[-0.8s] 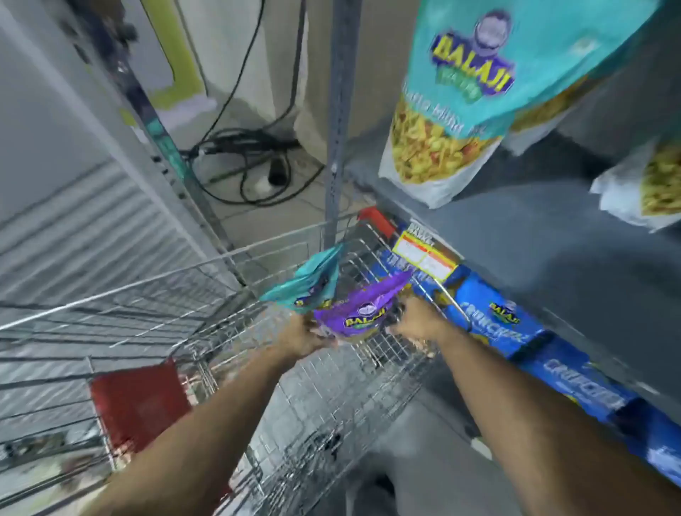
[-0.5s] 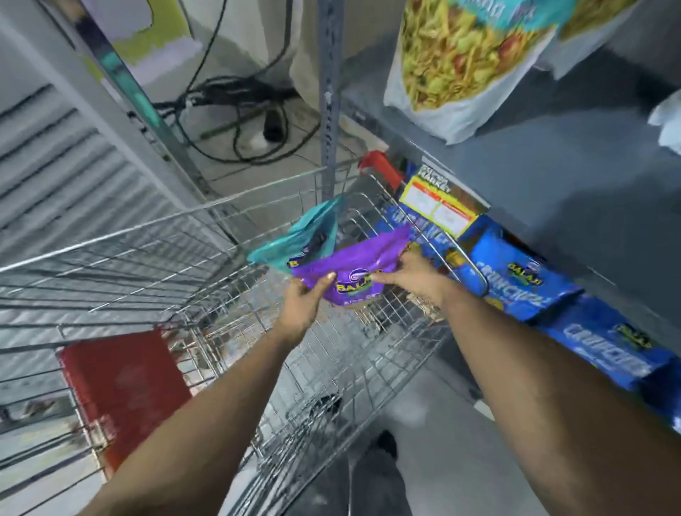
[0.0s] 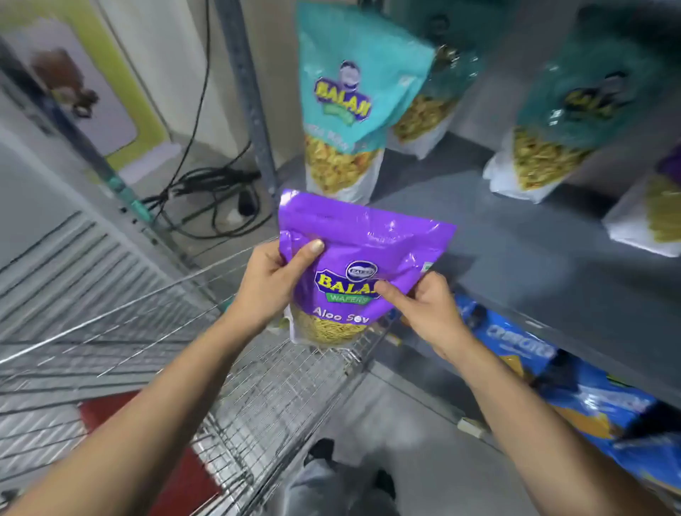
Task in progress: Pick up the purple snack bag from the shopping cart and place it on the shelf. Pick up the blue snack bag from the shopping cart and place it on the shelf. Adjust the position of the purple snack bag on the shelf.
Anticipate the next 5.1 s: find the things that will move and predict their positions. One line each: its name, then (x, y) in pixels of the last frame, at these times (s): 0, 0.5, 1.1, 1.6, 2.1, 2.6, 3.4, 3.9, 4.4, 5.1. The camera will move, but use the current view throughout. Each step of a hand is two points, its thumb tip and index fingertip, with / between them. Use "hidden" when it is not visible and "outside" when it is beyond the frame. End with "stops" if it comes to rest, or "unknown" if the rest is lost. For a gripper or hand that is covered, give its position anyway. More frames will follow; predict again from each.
purple Balaji Aloo Sev snack bag: (351, 271) outside outside outside outside stops
teal-blue Balaji Khatta Mitha snack bag: (273, 287) (273, 287) (273, 287) (273, 287) (270, 295) (427, 199) (546, 156) (539, 160) (515, 179) (523, 175)
left hand: (319, 244)/(324, 263) outside outside (290, 337)/(291, 342) (253, 298)/(257, 299) (405, 157)/(394, 174) (549, 64)/(538, 42) (481, 226)/(471, 198) (457, 245)/(454, 214) (601, 290)/(591, 269)
right hand: (374, 288)/(375, 279) outside outside (313, 325)/(319, 314) (283, 294)/(285, 289) (459, 196)/(462, 185) (650, 117)/(677, 104) (489, 236)/(519, 211) (475, 249)/(506, 224) outside

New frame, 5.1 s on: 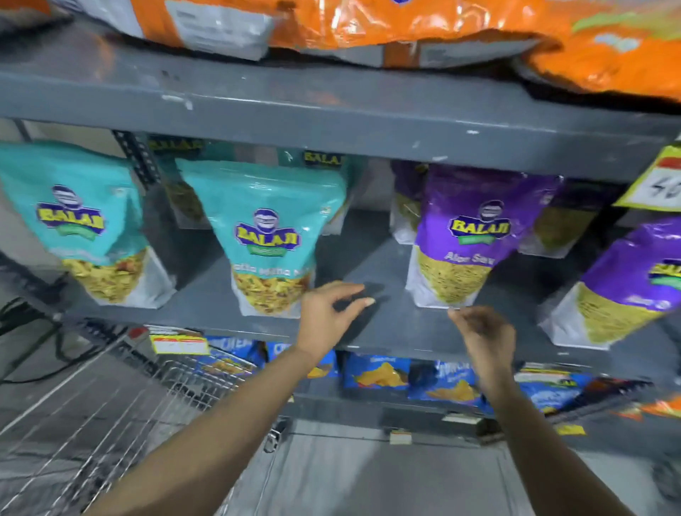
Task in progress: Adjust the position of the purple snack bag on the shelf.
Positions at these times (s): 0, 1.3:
purple Balaji Aloo Sev snack bag: (471, 234) (470, 253)
left hand: (371, 303)/(361, 287) (443, 323)/(420, 295)
right hand: (447, 315)/(461, 314) (447, 329)/(474, 293)

